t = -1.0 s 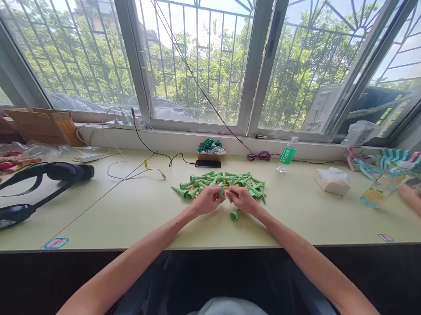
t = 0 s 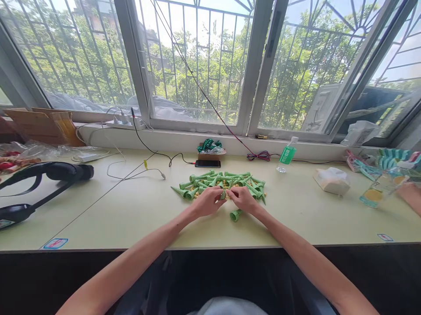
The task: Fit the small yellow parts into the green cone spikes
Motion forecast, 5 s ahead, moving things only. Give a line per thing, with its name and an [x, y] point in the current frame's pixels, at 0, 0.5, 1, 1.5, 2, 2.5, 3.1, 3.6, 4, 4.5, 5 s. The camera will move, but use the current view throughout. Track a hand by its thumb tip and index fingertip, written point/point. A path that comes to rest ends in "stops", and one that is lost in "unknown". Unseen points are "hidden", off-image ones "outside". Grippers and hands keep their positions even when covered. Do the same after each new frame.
right hand: [227, 190]/[234, 200] [226, 194]/[223, 192] [226, 195]/[222, 192] [226, 195]/[222, 193] [227, 195]/[223, 195] [227, 196]/[224, 197] [227, 194]/[229, 201] [228, 193]/[229, 202] [227, 192]/[227, 197] [226, 193]/[223, 191] [226, 192]/[226, 196]

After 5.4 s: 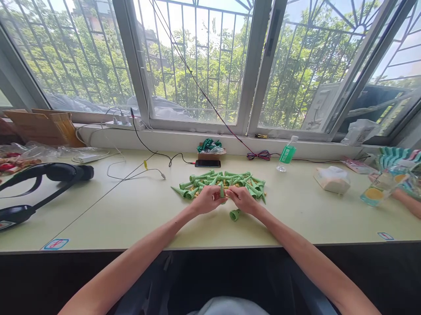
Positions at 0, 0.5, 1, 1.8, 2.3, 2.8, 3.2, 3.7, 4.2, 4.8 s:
right hand: [227, 191]/[234, 200] [228, 190]/[233, 199] [226, 191]/[228, 196] [227, 192]/[223, 191] [227, 191]/[231, 200] [227, 190]/[231, 198] [227, 190]/[231, 200] [225, 193]/[224, 190] [227, 191]/[234, 200] [228, 190]/[234, 199]

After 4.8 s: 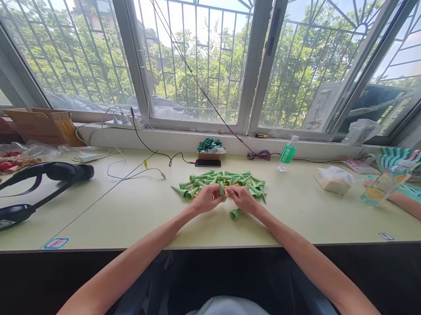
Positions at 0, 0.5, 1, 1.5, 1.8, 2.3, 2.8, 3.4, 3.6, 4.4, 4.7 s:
right hand: [228, 189]/[234, 198] [227, 190]/[233, 200] [226, 193]/[224, 191] [227, 194]/[224, 195] [227, 193]/[225, 195] [227, 195]/[222, 192] [227, 197]/[222, 194] [228, 197]/[224, 198] [228, 198]/[226, 201] [227, 194]/[223, 192] [227, 193]/[223, 192]

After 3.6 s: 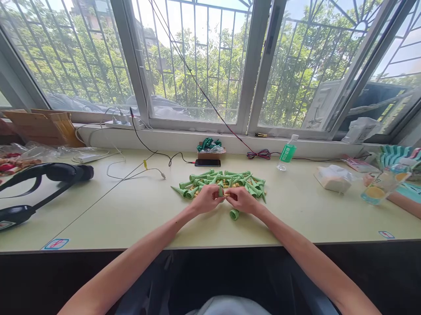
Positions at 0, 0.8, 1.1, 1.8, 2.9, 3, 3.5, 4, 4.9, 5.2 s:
right hand: [228, 197]/[226, 201] [227, 194]/[223, 192] [227, 193]/[223, 191] [227, 191]/[232, 198] [227, 190]/[229, 197] [226, 191]/[226, 194] [226, 193]/[224, 190] [226, 193]/[224, 191] [227, 191]/[234, 199] [228, 191]/[234, 198]

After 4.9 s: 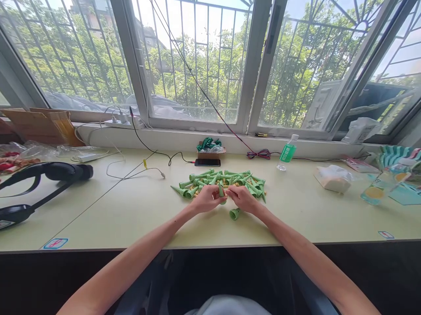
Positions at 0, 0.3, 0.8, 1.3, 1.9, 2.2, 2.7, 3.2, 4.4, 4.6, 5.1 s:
right hand: [227, 191]/[234, 198] [227, 191]/[234, 198] [227, 191]/[234, 199] [227, 190]/[233, 198] [227, 191]/[233, 199] [227, 190]/[232, 198] [226, 191]/[228, 196] [227, 190]/[226, 193] [225, 196]/[224, 198] stops

